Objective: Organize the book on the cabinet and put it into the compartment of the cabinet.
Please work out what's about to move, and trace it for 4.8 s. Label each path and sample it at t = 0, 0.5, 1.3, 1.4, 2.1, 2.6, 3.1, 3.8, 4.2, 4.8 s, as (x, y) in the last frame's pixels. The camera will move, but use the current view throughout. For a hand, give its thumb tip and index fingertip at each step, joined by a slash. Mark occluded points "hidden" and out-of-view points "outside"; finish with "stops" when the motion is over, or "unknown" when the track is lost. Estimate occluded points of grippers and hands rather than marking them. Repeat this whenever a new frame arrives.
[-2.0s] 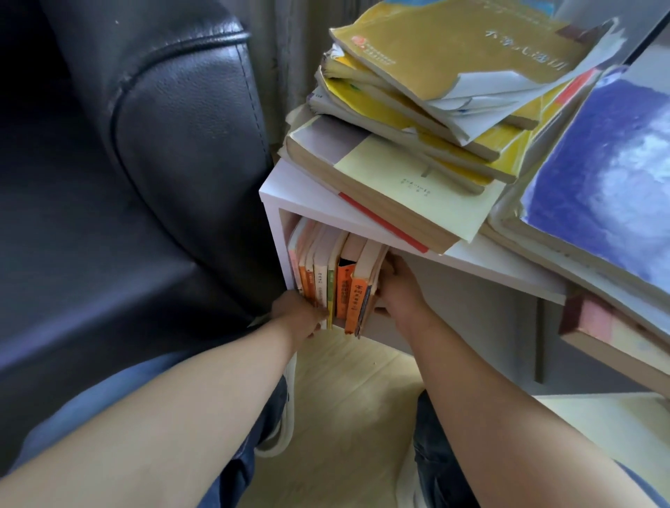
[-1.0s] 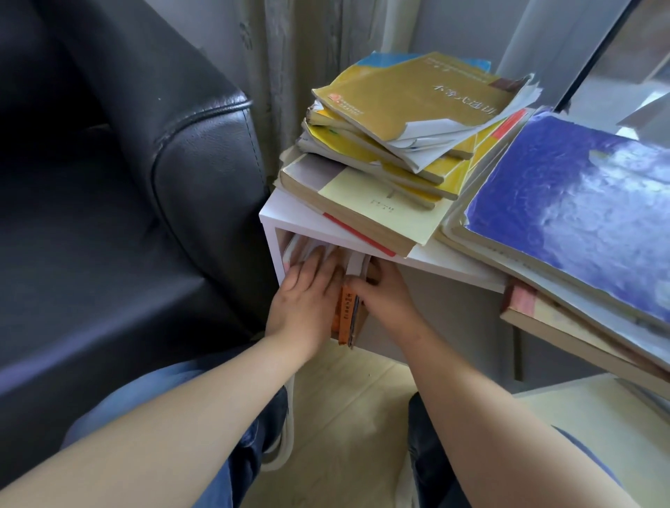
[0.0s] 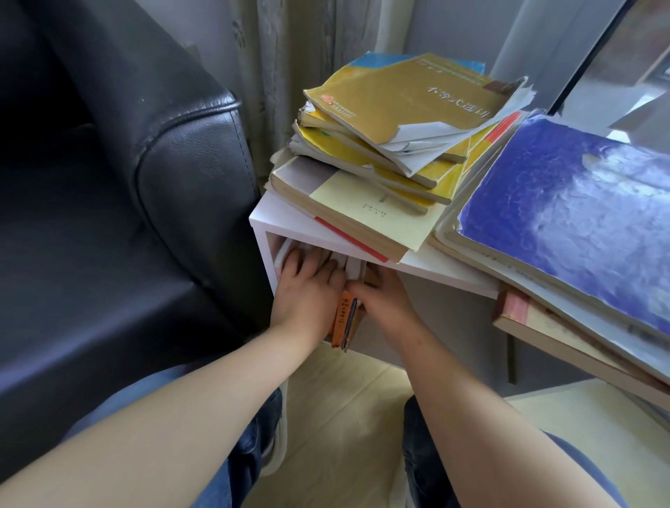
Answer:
orange paperback: (343, 310) (349, 309) (349, 315) (349, 315) (345, 309) (345, 312) (354, 310) (361, 306) (346, 316) (343, 318)
left hand: (320, 315)/(323, 288) (330, 279)/(339, 237) (348, 274)/(352, 234) (352, 270)/(354, 231) (319, 336)/(334, 275) (300, 310)/(319, 278) (318, 340)/(341, 284) (299, 316)/(317, 289) (317, 321)/(335, 259) (321, 303)/(338, 274)
right hand: (338, 282)/(336, 265) (351, 286)/(345, 275) (359, 288)/(359, 289) (359, 286)/(365, 289) (345, 285)/(333, 262) (324, 302)/(323, 267) (362, 287)/(356, 262) (369, 288)/(364, 264) (331, 309)/(344, 265) (346, 306)/(361, 268)

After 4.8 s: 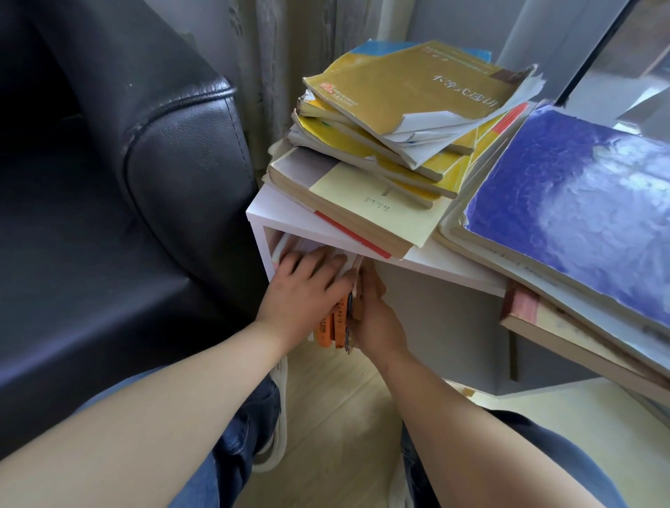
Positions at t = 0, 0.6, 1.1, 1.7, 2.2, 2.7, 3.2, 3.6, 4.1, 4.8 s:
ochre-brown textbook with curled pages: (421, 94) (421, 94) (421, 94) (421, 94) (421, 80) (442, 32) (520, 148) (560, 162) (567, 155) (658, 137)
light blue and yellow English textbook 9: (368, 51) (368, 51) (368, 51) (368, 51) (368, 51) (368, 51) (368, 51) (368, 51) (391, 95) (477, 64)
orange paperback: (343, 314) (347, 302) (347, 296) stops
bunch of small paperbacks: (304, 267) (309, 260) (304, 290) (304, 290) (304, 290) (304, 290) (304, 290) (304, 290) (304, 290) hidden
left hand: (321, 299)/(338, 270) (332, 317)/(345, 264) (366, 274)/(380, 261) (459, 119)/(462, 81) (440, 132)/(416, 108) (388, 45)/(378, 64) (562, 118)/(560, 132) (456, 137)/(411, 100) (471, 92)/(446, 114) (375, 72)/(385, 79)
right hand: (347, 303)/(362, 264) (345, 326)/(360, 294) (424, 303)/(410, 280) (526, 210)/(523, 171) (504, 191)/(494, 168) (512, 175)/(491, 176) (567, 181)/(555, 169) (622, 178)/(615, 169) (617, 179)/(614, 174) outside

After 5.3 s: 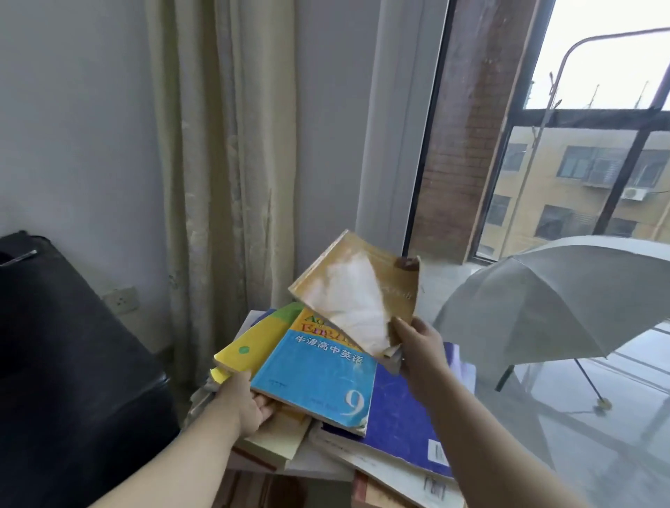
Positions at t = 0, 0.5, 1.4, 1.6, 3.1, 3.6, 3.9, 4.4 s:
ochre-brown textbook with curled pages: (356, 295) (329, 374) (404, 378) (404, 379) hidden hidden hidden hidden
light blue and yellow English textbook 9: (319, 367) (328, 314) (346, 386) (346, 386) hidden hidden hidden hidden
green and yellow English textbook 7: (256, 340) (256, 340) (256, 340) (297, 343) (401, 386) (396, 384) (406, 382) (400, 314)
left hand: (256, 365)/(269, 366) (283, 378)/(274, 375) (319, 374)/(301, 354) (308, 368)/(309, 340) (362, 394)/(347, 387) (358, 384)/(341, 387) (366, 385)/(361, 381) (344, 341)/(347, 326)
right hand: (397, 319)/(392, 319) (372, 389)/(377, 387) (373, 389)/(369, 383) (374, 389)/(368, 384) (413, 404)/(427, 377) (408, 397)/(428, 372) (412, 401)/(432, 374) (424, 328)/(431, 320)

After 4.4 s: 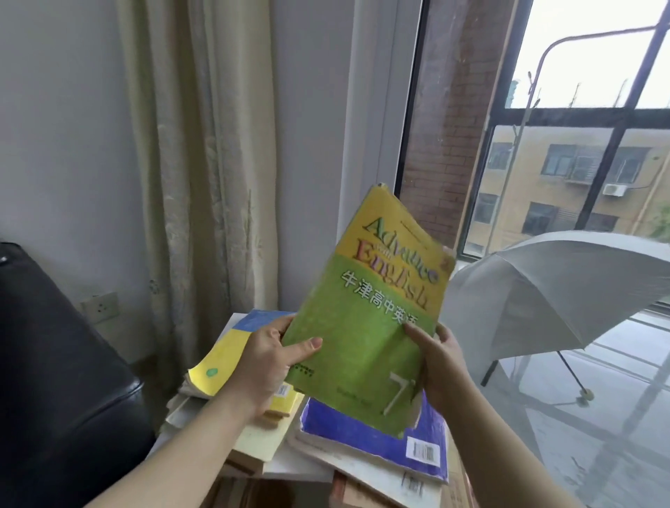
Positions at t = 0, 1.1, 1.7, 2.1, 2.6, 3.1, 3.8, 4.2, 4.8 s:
ochre-brown textbook with curled pages: hidden (327, 258) (313, 262) (291, 286) outside outside hidden hidden hidden
light blue and yellow English textbook 9: hidden (325, 252) (311, 258) (286, 285) outside (256, 507) outside outside outside
green and yellow English textbook 7: (368, 309) (315, 343) (308, 359) (284, 419) outside outside outside outside outside
left hand: (317, 339)/(320, 323) (290, 323)/(285, 310) (276, 344)/(275, 325) (231, 422)/(236, 371) outside outside (256, 507)/(249, 503) outside/(257, 478) outside/(257, 454)
right hand: (399, 323)/(407, 315) (347, 285)/(353, 279) (339, 389)/(340, 376) (323, 458)/(326, 436) outside outside outside outside outside

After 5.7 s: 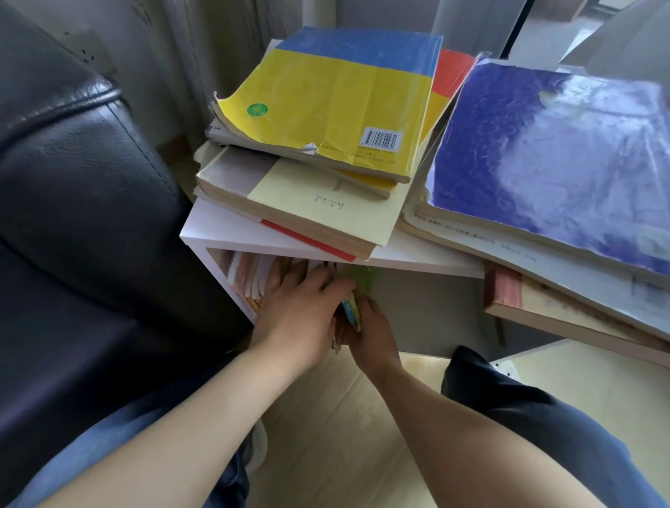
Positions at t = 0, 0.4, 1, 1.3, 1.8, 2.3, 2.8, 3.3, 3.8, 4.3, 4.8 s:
light blue and yellow English textbook 9: (349, 312) (339, 320) (325, 272) (327, 272) (328, 276) (326, 274) (329, 286) (334, 303) (345, 304) (336, 305) (336, 305)
green and yellow English textbook 7: (359, 293) (356, 293) (353, 297) (354, 293) (347, 290) (345, 280) (345, 294) (346, 289) (353, 287) (355, 295) (359, 292)
left hand: (318, 332)/(338, 289) (331, 342)/(338, 309) (318, 340)/(328, 310) (318, 334)/(332, 301) (316, 345)/(336, 312) (319, 355)/(339, 306) (322, 340)/(330, 279) (333, 303)/(336, 243) (337, 325)/(341, 266) (329, 327)/(335, 265) (332, 319)/(339, 269)
right hand: (336, 314)/(344, 284) (356, 327)/(348, 291) (347, 317)/(342, 316) (348, 314)/(343, 322) (341, 282)/(326, 299) (334, 294)/(331, 304) (342, 291)/(337, 270) (323, 304)/(337, 255) (334, 305)/(348, 258) (345, 307)/(354, 270) (389, 333)/(379, 292)

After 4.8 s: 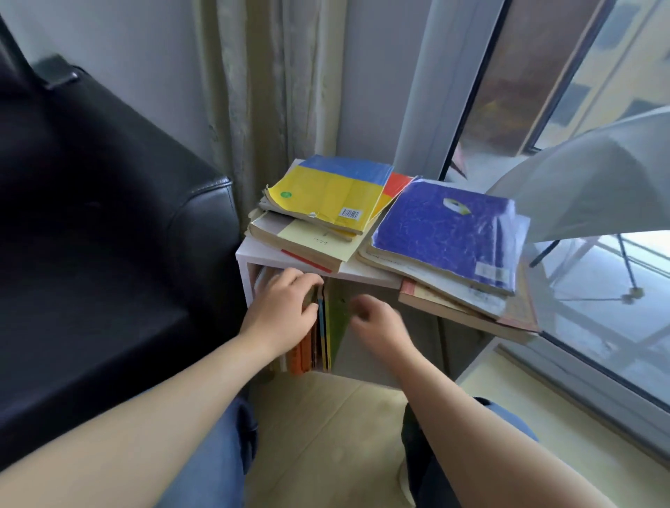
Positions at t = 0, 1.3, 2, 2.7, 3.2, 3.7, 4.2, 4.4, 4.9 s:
dark blue and yellow English textbook 10: (330, 192) (337, 173) (474, 1) (462, 192) (452, 232) stops
red and yellow English textbook 11: (392, 191) (392, 191) (392, 191) (392, 191) (338, 177) (351, 103) (441, 152) (438, 197) (438, 199)
left hand: (316, 295)/(323, 271) (356, 196)/(346, 202) (357, 53)/(381, 55) (366, 216)/(348, 199) (352, 214)/(355, 191) (321, 95)/(313, 116) (381, 181)/(387, 190) (399, 200)/(388, 207) (404, 192)/(403, 201)
right hand: (350, 316)/(347, 296) (397, 238)/(406, 220) (467, 126)/(473, 127) (402, 228)/(415, 208) (403, 228)/(414, 210) (410, 228)/(419, 215) (524, 177)/(482, 195) (496, 182)/(500, 195) (449, 226)/(464, 211)

